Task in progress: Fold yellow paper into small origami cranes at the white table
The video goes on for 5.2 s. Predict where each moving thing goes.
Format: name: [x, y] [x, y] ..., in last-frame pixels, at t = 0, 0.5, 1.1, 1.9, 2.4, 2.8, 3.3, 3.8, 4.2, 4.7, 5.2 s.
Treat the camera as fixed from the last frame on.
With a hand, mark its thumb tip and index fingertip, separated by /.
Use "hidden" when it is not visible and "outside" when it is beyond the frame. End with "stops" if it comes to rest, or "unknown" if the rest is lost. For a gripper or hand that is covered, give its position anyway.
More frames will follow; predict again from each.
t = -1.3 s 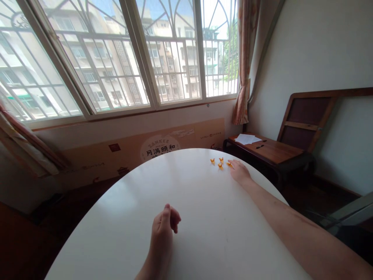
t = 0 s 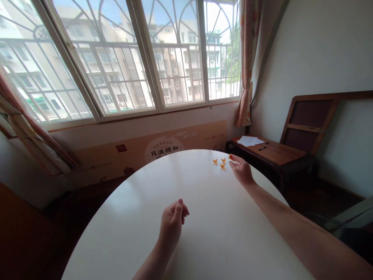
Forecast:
yellow origami crane: [231, 157] [203, 186] [204, 206] [203, 209] [202, 209] stops
left hand: [183, 198]/[187, 216] [182, 201]/[186, 206] [197, 213]/[200, 205] [199, 210]/[202, 210] [198, 211]/[200, 212] [195, 206]/[195, 209] [196, 208]/[199, 209] [196, 211]/[197, 207] [198, 212]/[200, 210] [197, 211]/[201, 210] [195, 207]/[199, 213]
right hand: [230, 161]/[229, 155] [204, 189]/[199, 185] [207, 212]/[198, 187] [208, 214]/[197, 190] [208, 211]/[197, 191] [206, 205]/[200, 195] [203, 209]/[200, 203] [203, 211]/[200, 190] stops

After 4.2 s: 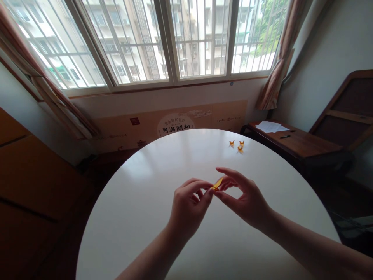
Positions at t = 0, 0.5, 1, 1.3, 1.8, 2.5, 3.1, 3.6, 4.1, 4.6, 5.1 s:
left hand: [213, 190]/[214, 189] [212, 189]/[216, 189] [210, 185]/[213, 191] [213, 188]/[215, 192] [206, 185]/[209, 187] [206, 191]/[211, 192] [209, 189]/[213, 191] [208, 193]/[214, 190] [215, 198]/[213, 204] [210, 194]/[217, 188] [211, 190]/[213, 190]
right hand: [217, 193]/[216, 170] [218, 192]/[218, 170] [219, 192]/[219, 170] [219, 191]/[217, 172] [220, 188]/[215, 174] [220, 186]/[219, 187] [222, 183]/[224, 184] [223, 180]/[224, 182] [221, 180]/[223, 183] [215, 189]/[218, 191] [215, 188]/[212, 187]

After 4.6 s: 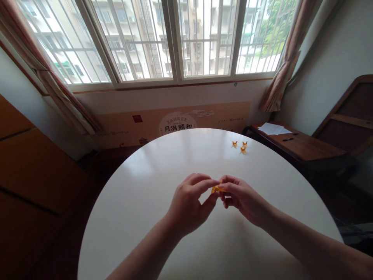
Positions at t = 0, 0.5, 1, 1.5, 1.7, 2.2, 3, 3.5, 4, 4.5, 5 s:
left hand: [214, 192]/[221, 186] [215, 188]/[217, 188] [218, 183]/[216, 188] [219, 187]/[217, 188] [217, 187]/[217, 189] [219, 191]/[218, 190] [220, 194]/[220, 194] [221, 194]/[222, 189] [222, 190]/[220, 188] [214, 191]/[220, 190] [212, 191]/[218, 192]
right hand: [219, 188]/[222, 190] [219, 186]/[216, 185] [217, 192]/[218, 187] [218, 191]/[218, 188] [218, 191]/[218, 189] [220, 191]/[221, 192] [220, 195]/[223, 195] [219, 194]/[223, 194] [217, 195]/[221, 195] [216, 196]/[220, 198] [216, 201]/[218, 199]

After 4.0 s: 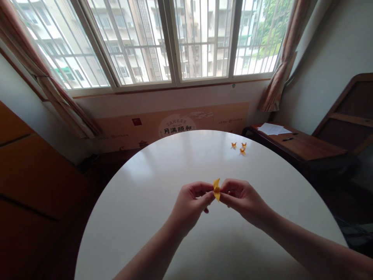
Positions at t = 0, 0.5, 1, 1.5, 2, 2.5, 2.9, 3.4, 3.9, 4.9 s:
yellow origami crane: [217, 190] [217, 188] [214, 188] [215, 189] [215, 189] [218, 190] [218, 190] [219, 188] [221, 193] [224, 199]
left hand: [220, 194]/[219, 192] [212, 195]/[218, 194] [210, 195]/[217, 196] [209, 195]/[215, 196] [210, 195]/[215, 198] [212, 197]/[219, 201] [214, 199]/[222, 202] [214, 196]/[222, 201] [216, 197]/[218, 198] [216, 203]/[224, 202]
right hand: [216, 199]/[219, 200] [214, 201]/[219, 202] [214, 205]/[217, 203] [216, 200]/[220, 203] [220, 196]/[222, 200] [224, 187]/[223, 192] [221, 190]/[221, 189] [220, 195]/[220, 192] [223, 198]/[222, 199] [228, 203]/[225, 210]

